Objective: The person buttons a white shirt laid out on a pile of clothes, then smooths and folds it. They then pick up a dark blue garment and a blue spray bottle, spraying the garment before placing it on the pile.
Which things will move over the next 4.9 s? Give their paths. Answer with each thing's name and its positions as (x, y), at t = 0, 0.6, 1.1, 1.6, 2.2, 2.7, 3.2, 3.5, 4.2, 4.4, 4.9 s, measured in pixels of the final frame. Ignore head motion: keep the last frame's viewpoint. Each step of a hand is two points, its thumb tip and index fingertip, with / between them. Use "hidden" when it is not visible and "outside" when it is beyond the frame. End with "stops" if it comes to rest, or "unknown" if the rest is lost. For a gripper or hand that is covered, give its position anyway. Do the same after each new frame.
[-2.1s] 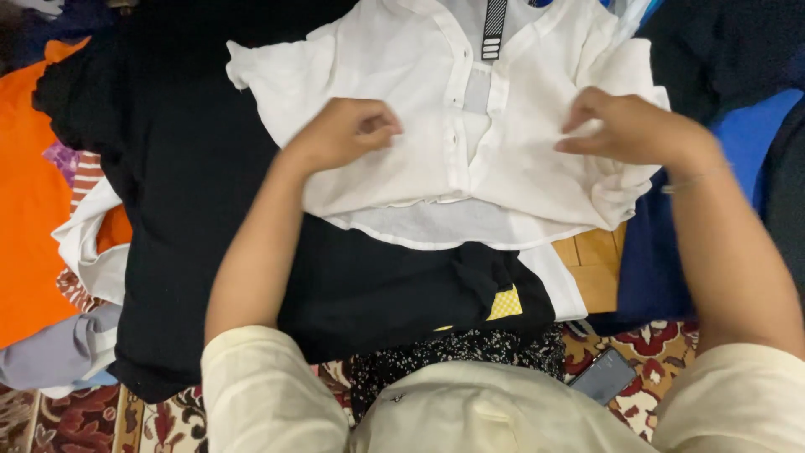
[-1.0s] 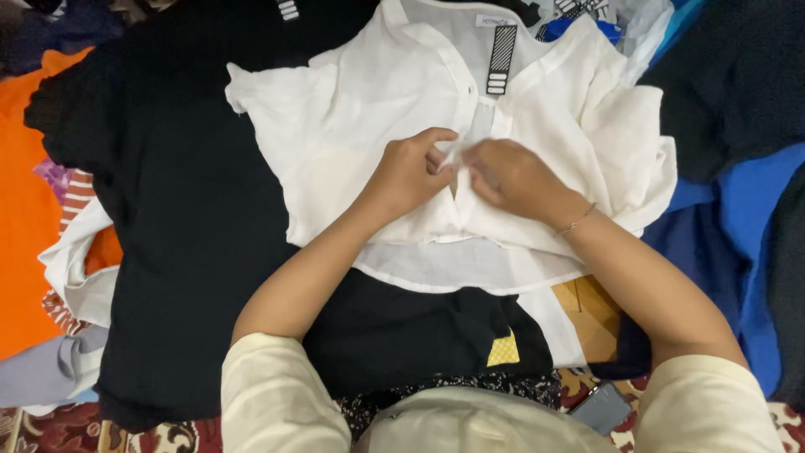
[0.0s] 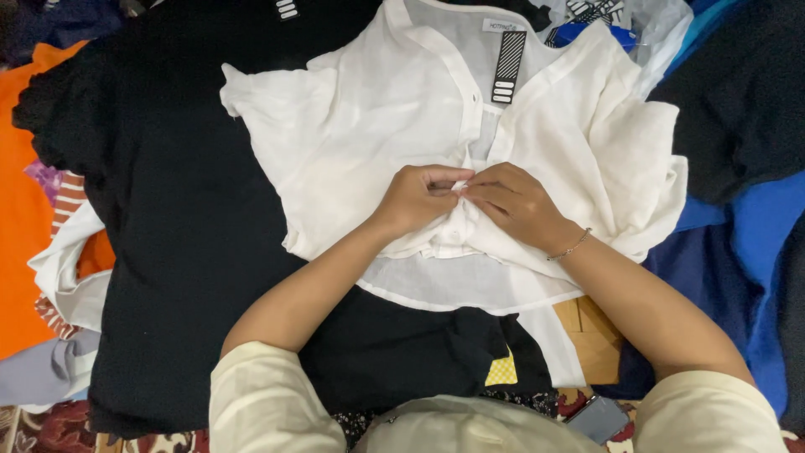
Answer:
white button-up shirt: (465, 179) (470, 177) (471, 178) (482, 176) (479, 176) (476, 178) (480, 173) (482, 174) stops
left hand: (457, 196)/(470, 166) (458, 203)/(461, 155) (469, 204)/(475, 162) (469, 182)/(472, 171) (464, 154)/(459, 139) (475, 149)/(485, 134) (475, 141)/(478, 119) (480, 152)/(482, 108) (487, 159)/(485, 102) (489, 156)/(490, 110) (502, 119)/(501, 114)
right hand: (468, 194)/(465, 192) (472, 191)/(469, 188) (478, 187)/(476, 187) (517, 154)/(510, 156) (499, 174)/(499, 166) (492, 156)/(494, 150) (485, 147)/(485, 147) (482, 144)/(484, 136) (487, 149)/(489, 149) (490, 148)/(494, 147) (532, 115)/(525, 112)

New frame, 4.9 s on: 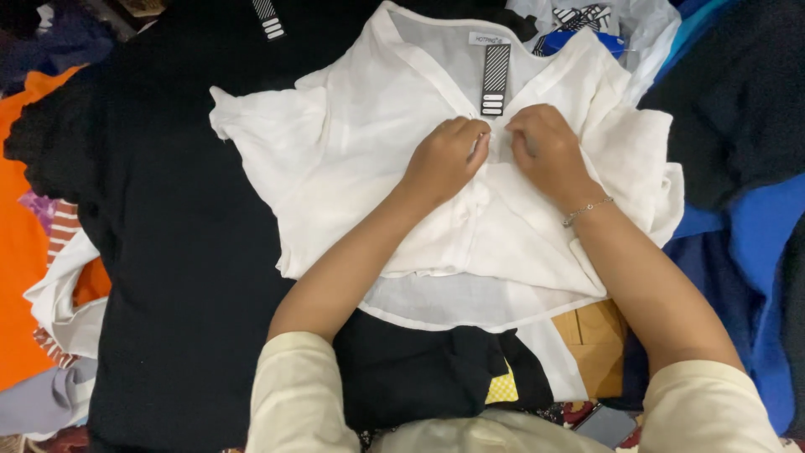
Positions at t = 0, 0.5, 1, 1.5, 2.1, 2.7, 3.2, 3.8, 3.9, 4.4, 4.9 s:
left hand: (488, 138)/(488, 133) (481, 135)/(462, 117) (462, 110)/(459, 111) (472, 119)/(471, 104) (477, 123)/(476, 105) (470, 110)/(481, 105) (475, 128)/(480, 116) (472, 109)/(470, 120) (472, 113)/(474, 115) (341, 80)/(333, 54) (333, 85)/(329, 73)
right hand: (519, 132)/(512, 129) (491, 141)/(493, 137) (504, 107)/(499, 106) (485, 112)/(486, 111) (486, 112)/(488, 107) (483, 117)/(487, 111) (482, 119)/(485, 118) (485, 112)/(481, 118) (488, 110)/(488, 110) (577, 94)/(603, 63) (581, 88)/(582, 81)

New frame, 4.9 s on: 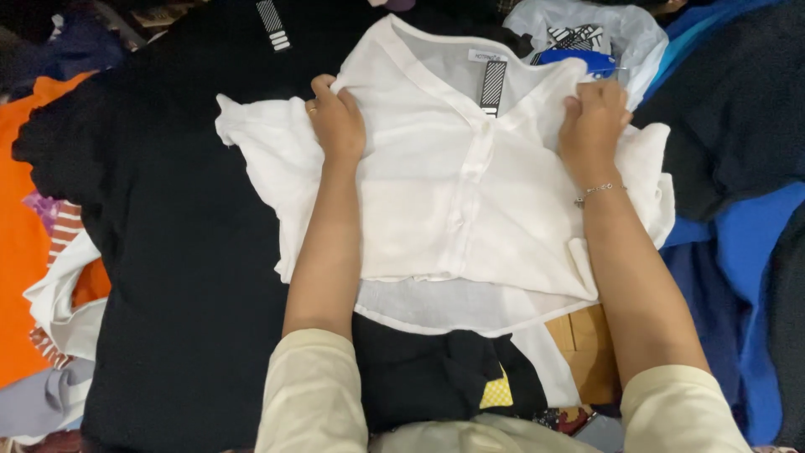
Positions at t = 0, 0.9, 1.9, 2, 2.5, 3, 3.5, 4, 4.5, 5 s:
white button-up shirt: (468, 199) (439, 217) (282, 191) (266, 176) (293, 163) (302, 159) (310, 160) (309, 151) stops
left hand: (337, 95)/(333, 84) (322, 161)/(317, 155) (106, 144)/(99, 117) (84, 118)/(73, 92) (147, 102)/(172, 128) (160, 103)/(146, 125) (119, 76)/(137, 82) (142, 42)/(137, 31) (176, 63)/(178, 61) (233, 60)/(203, 12)
right hand: (574, 102)/(574, 95) (479, 178)/(473, 149) (301, 121)/(275, 97) (287, 97)/(258, 66) (297, 65)/(294, 63) (323, 59)/(334, 64) outside (358, 14)/outside (338, 39)/(332, 20) (297, 35)/outside

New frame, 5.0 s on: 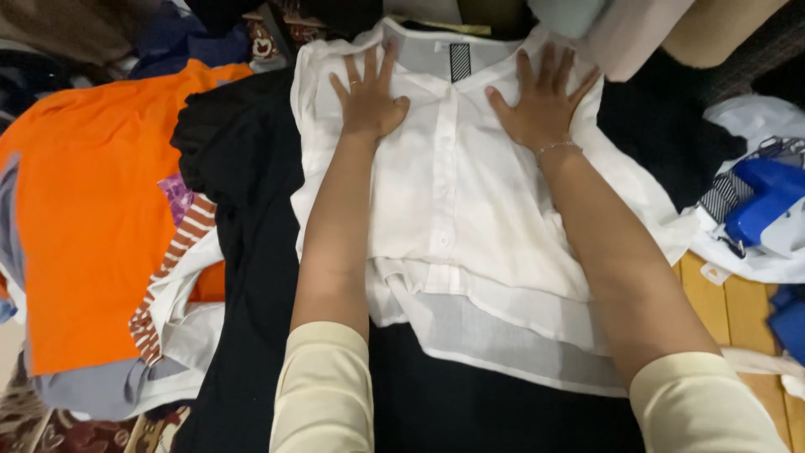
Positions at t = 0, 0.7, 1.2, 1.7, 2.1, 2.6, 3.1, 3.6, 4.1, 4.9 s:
white button-up shirt: (447, 199) (445, 186) (446, 191) (449, 191) (443, 192) (447, 193) (444, 191) (442, 193) (448, 193) (453, 225)
left hand: (404, 97)/(392, 45) (388, 88)/(378, 73) (306, 118)/(295, 140) (223, 36)/(229, 37) (400, 87)/(394, 53) (571, 139)/(561, 96) (584, 150)/(570, 106) (591, 164)/(598, 128) (547, 158)/(553, 155) (310, 224)/(291, 228)
right hand: (488, 91)/(521, 52) (493, 114)/(521, 80) (597, 113)/(611, 130) (615, 118)/(613, 121) (586, 131)/(591, 127) (561, 112)/(576, 107) (612, 94)/(596, 102) (649, 149)/(649, 116) (634, 135)/(650, 107) (596, 316)/(609, 261)

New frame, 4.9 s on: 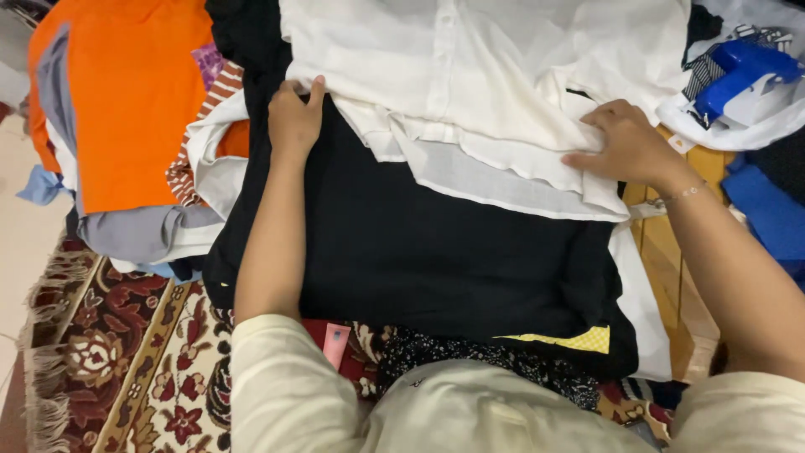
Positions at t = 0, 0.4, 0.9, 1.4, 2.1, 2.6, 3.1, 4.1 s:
white button-up shirt: (447, 78) (446, 74) (441, 83) (443, 77) (436, 113) (437, 119) (430, 151) (423, 169)
left hand: (320, 77)/(302, 89) (295, 78)/(298, 81) (334, 97)/(319, 91) (373, 108)/(354, 69) (312, 124)/(291, 140) (308, 133)/(297, 128) (291, 208)/(297, 188) (281, 246)/(297, 217)
right hand: (565, 158)/(584, 119) (591, 125)/(584, 122) (555, 190)/(563, 120) (555, 142)/(551, 136) (549, 192)/(541, 148) (558, 209)/(540, 185) (553, 275)/(527, 241) (566, 312)/(559, 309)

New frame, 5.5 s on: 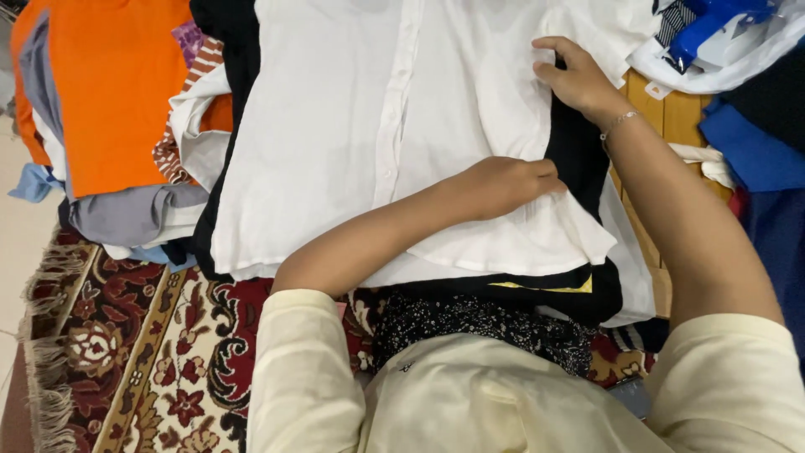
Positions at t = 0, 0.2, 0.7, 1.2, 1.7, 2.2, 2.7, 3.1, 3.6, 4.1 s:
white button-up shirt: (400, 101) (396, 93) (399, 85) (398, 83) (393, 98) (395, 101) (402, 93) (402, 88) (404, 88) (403, 81)
left hand: (534, 193)/(561, 189) (560, 208)/(588, 167) (545, 241)/(565, 239) (559, 262)/(580, 263) (477, 72)/(487, 39) (483, 41)/(475, 11) outside outside outside (537, 4)/outside
right hand: (539, 65)/(533, 46) (526, 52)/(522, 30) (523, 44)/(526, 14) (564, 39)/outside (479, 68)/(481, 33) (481, 23)/(477, 2) outside outside outside outside

